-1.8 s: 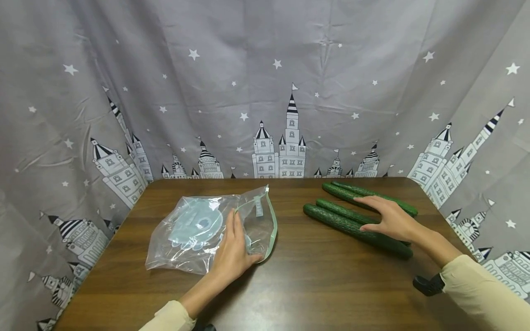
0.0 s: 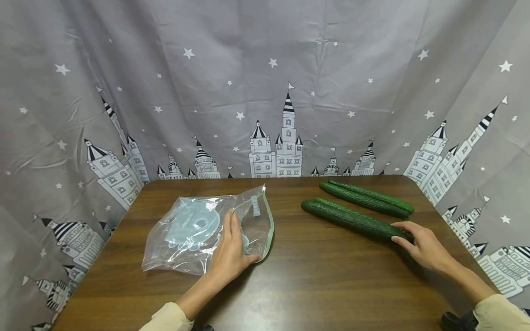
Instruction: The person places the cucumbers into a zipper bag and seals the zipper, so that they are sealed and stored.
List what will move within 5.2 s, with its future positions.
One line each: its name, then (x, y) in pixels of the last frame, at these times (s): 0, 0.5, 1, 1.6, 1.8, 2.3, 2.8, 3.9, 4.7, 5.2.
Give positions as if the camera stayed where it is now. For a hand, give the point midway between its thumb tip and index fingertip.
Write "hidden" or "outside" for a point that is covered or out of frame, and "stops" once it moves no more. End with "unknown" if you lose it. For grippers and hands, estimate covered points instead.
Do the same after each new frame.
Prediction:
thick dark green cucumber: (356, 221) (352, 207) (341, 195) (295, 203) (283, 206) (266, 210) (253, 215) (229, 218) (218, 225) (219, 230)
left hand: (237, 233) (238, 233) (237, 232) (238, 229) (240, 230) (246, 228) (246, 228) (251, 230) (251, 234) (249, 234)
right hand: (380, 231) (386, 205) (379, 189) (332, 187) (317, 190) (296, 196) (283, 205) (264, 205) (249, 218) (251, 224)

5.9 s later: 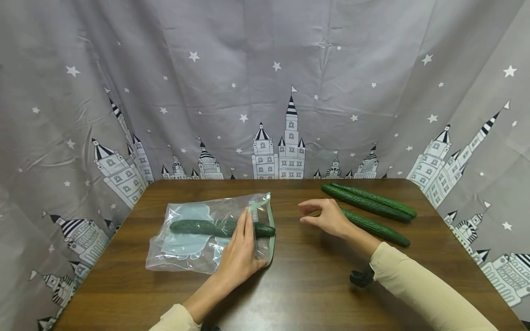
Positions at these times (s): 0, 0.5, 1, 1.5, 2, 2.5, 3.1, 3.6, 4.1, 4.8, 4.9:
slender green cucumber: (364, 222) (364, 222) (364, 222) (364, 222) (364, 222) (358, 224) (358, 202) (354, 186) (340, 173) (311, 181) (307, 184)
right hand: (289, 213) (311, 211) (337, 209) (366, 213) (389, 229) (384, 238) (387, 228) (388, 208) (379, 198) (351, 197) (345, 198)

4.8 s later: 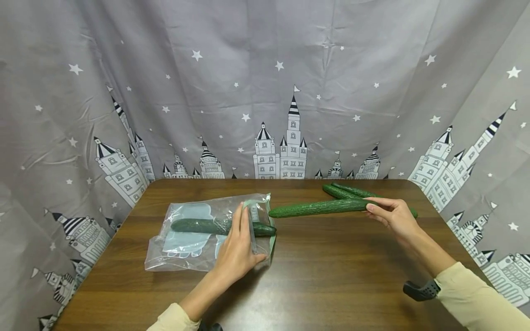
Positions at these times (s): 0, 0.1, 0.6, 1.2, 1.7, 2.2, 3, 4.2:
slender green cucumber: (320, 208) (315, 209) (287, 214) (259, 218) (239, 223) (222, 230) (218, 231) (217, 245)
right hand: (353, 202) (347, 203) (319, 204) (290, 207) (273, 211) (254, 217) (251, 224) (282, 215)

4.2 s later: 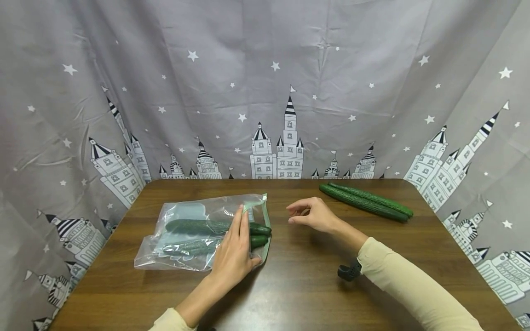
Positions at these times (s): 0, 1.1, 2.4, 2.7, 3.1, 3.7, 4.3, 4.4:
dark green cucumber: (364, 204) (364, 204) (364, 204) (364, 205) (364, 204) (365, 198) (356, 189) (354, 188)
right hand: (279, 215) (332, 198) (390, 203) (392, 211) (386, 218) (386, 206) (384, 191) (381, 190)

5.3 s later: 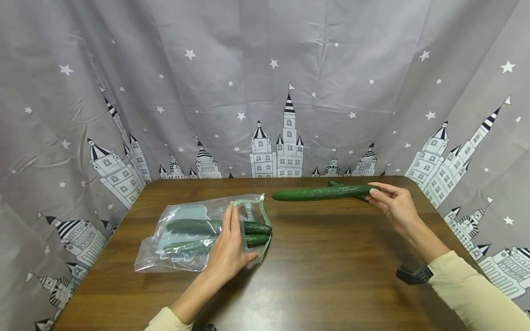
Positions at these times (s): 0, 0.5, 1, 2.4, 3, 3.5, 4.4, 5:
dark green cucumber: (323, 193) (306, 205) (281, 210) (223, 229) (213, 233) stops
right hand: (358, 187) (341, 193) (314, 195) (259, 215) (248, 223) (250, 224) (295, 203) (332, 190)

